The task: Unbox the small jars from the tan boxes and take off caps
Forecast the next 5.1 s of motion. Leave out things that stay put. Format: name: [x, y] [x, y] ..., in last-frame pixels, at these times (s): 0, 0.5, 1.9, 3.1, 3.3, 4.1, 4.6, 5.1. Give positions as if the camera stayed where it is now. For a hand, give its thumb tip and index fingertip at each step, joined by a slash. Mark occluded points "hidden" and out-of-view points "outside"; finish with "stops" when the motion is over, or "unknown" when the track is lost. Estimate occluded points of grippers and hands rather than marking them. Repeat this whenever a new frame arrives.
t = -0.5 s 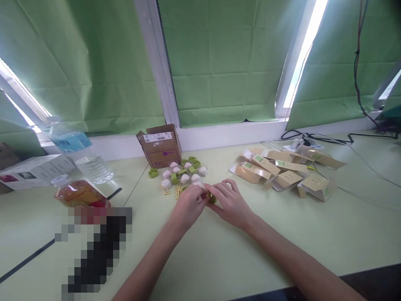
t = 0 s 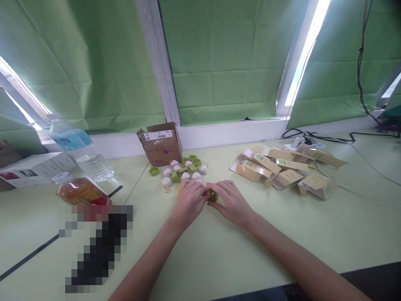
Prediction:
left hand: [210, 192]/[210, 194] [209, 191]/[210, 193] [212, 196]/[211, 198] [216, 196]/[219, 191] [215, 197]/[218, 190] [214, 197]/[215, 191] [215, 191]/[217, 189] [216, 193]/[217, 188]
right hand: [209, 202]/[205, 185] [209, 201]/[205, 188] [209, 203]/[207, 192] [211, 205]/[208, 196] [211, 205]/[207, 194] [211, 205]/[205, 197] [213, 201]/[210, 188] [213, 201]/[209, 192]

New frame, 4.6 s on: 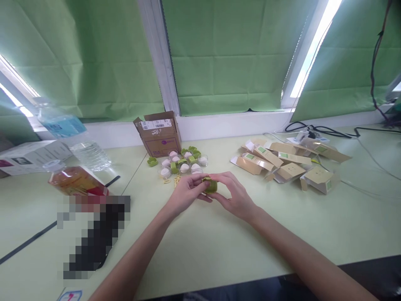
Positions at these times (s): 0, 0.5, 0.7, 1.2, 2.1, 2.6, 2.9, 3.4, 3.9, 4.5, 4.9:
green jar cap: [210, 186] [209, 187] [210, 186] [211, 187] [210, 182] [222, 174] [220, 176] [217, 180] [213, 182] [217, 184] [225, 188]
pale pink inner pod: hidden hidden hidden hidden hidden [198, 186] [198, 186] [198, 188] [196, 187] [203, 180] [208, 186]
small clear jar: hidden hidden hidden hidden hidden [198, 190] [198, 190] [199, 190] [198, 189] [205, 181] [209, 187]
left hand: [215, 183]/[217, 180] [215, 185]/[217, 180] [213, 184]/[216, 181] [214, 184]/[216, 182] [213, 181]/[208, 178] [191, 172]/[190, 172] [199, 184]/[200, 185] [196, 185]/[194, 194] [202, 185]/[200, 188] [210, 179]/[203, 176] [203, 171]/[214, 181]
right hand: [212, 193]/[209, 179] [212, 193]/[208, 183] [211, 197]/[212, 178] [218, 181]/[216, 187] [216, 193]/[208, 173] [221, 180]/[219, 167] [220, 184]/[216, 171] [217, 186]/[212, 174] [214, 189]/[209, 177] [208, 194]/[209, 175] [215, 193]/[209, 177]

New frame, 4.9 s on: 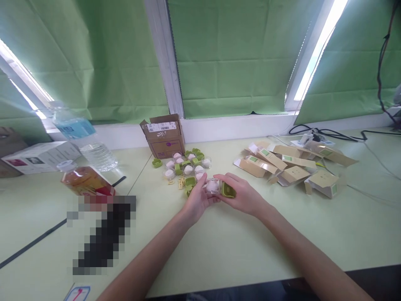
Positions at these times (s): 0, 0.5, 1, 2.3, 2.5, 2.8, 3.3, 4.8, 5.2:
green jar cap: [228, 190] [232, 190] [230, 188] [221, 180] [221, 180] [220, 182] [224, 181] [214, 182] [211, 184]
pale pink inner pod: [212, 187] [216, 192] hidden [207, 178] [210, 178] [211, 178] [217, 178] [211, 188] [203, 183]
left hand: [207, 173]/[217, 182] [213, 180]/[222, 185] [212, 177]/[209, 181] [207, 169]/[211, 173] [213, 175]/[214, 172] [213, 175]/[210, 172] [216, 178]/[213, 173] [224, 185]/[220, 177] [211, 175]/[210, 182]
right hand: [218, 194]/[212, 179] [222, 201]/[215, 183] [218, 194]/[216, 179] [220, 186]/[217, 173] [218, 187]/[216, 173] [218, 189]/[214, 173] [220, 186]/[218, 170] [217, 195]/[211, 177] [215, 193]/[211, 179]

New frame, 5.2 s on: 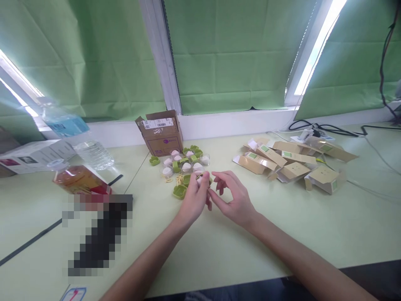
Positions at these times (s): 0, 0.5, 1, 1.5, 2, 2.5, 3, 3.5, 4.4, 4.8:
green jar cap: [209, 181] [215, 173] [218, 172] [215, 173] [209, 176] [213, 179] [211, 181] [211, 183] [210, 179] [208, 181]
pale pink inner pod: [201, 181] [220, 176] [223, 173] [222, 174] [225, 171] [220, 176] [217, 180] [217, 182] [217, 179] [214, 184]
left hand: [209, 172]/[208, 180] [216, 177]/[216, 169] [212, 174]/[211, 176] [214, 177]/[211, 166] [214, 175]/[211, 169] [215, 175]/[215, 172] [212, 174]/[213, 174] [213, 177]/[214, 176] [223, 188]/[216, 172] [218, 182]/[222, 181]
right hand: [213, 191]/[209, 177] [218, 183]/[214, 167] [220, 180]/[216, 172] [220, 181]/[213, 176] [223, 173]/[220, 173] [221, 177]/[219, 171] [219, 183]/[214, 174] [216, 184]/[211, 179] [217, 178]/[213, 178] [219, 186]/[214, 176]

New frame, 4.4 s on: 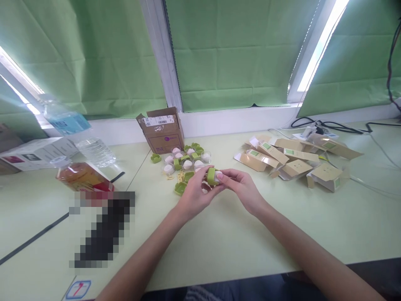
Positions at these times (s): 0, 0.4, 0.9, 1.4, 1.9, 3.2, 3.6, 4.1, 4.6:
green jar cap: [211, 176] [209, 179] [210, 181] [209, 183] [209, 182] [211, 180] [209, 184] stops
pale pink inner pod: [218, 176] [215, 181] [218, 183] [217, 186] [217, 184] stops
left hand: [224, 185]/[218, 170] [219, 179]/[224, 178] [216, 183]/[223, 178] [216, 188]/[222, 183] [214, 185]/[221, 179] [216, 184]/[221, 177] [211, 176]/[222, 175] stops
right hand: [218, 175]/[214, 176] [220, 183]/[215, 173] [219, 189]/[210, 175] [216, 194]/[208, 178] [214, 188]/[210, 179] [217, 186]/[210, 178] [214, 190]/[210, 177] [217, 190]/[211, 176] [218, 188]/[212, 177]

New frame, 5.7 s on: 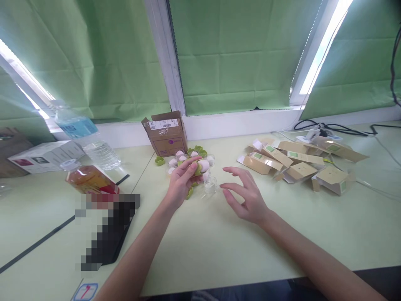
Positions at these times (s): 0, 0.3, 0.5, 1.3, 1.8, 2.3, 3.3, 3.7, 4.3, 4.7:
green jar cap: [199, 169] [208, 174] [209, 178] [213, 182] [214, 184] [218, 181] [222, 178] [224, 172] [224, 171] hidden
small clear jar: [211, 187] [211, 187] [211, 187] [214, 189] [215, 190] [218, 188] [223, 185] [225, 178] [224, 177] hidden
tiny yellow spatula: hidden [202, 173] [206, 175] [211, 179] [212, 182] hidden hidden hidden [225, 169] hidden
small tan box: hidden hidden hidden hidden hidden hidden hidden hidden [252, 157] [234, 166]
left hand: [197, 164]/[201, 159] [213, 178]/[205, 168] [215, 184]/[210, 175] [216, 188]/[215, 180] [215, 189]/[218, 184] [217, 187]/[219, 171] [224, 188]/[226, 174] [224, 191]/[231, 181] [225, 193]/[232, 186] [231, 189]/[223, 172]
right hand: [226, 193]/[220, 190] [216, 195]/[219, 171] [214, 195]/[215, 171] [213, 194]/[214, 173] [214, 194]/[214, 173] [217, 191]/[216, 170] [225, 186]/[223, 169] [231, 179]/[228, 165] [254, 165]/[260, 160] [243, 162]/[234, 157]

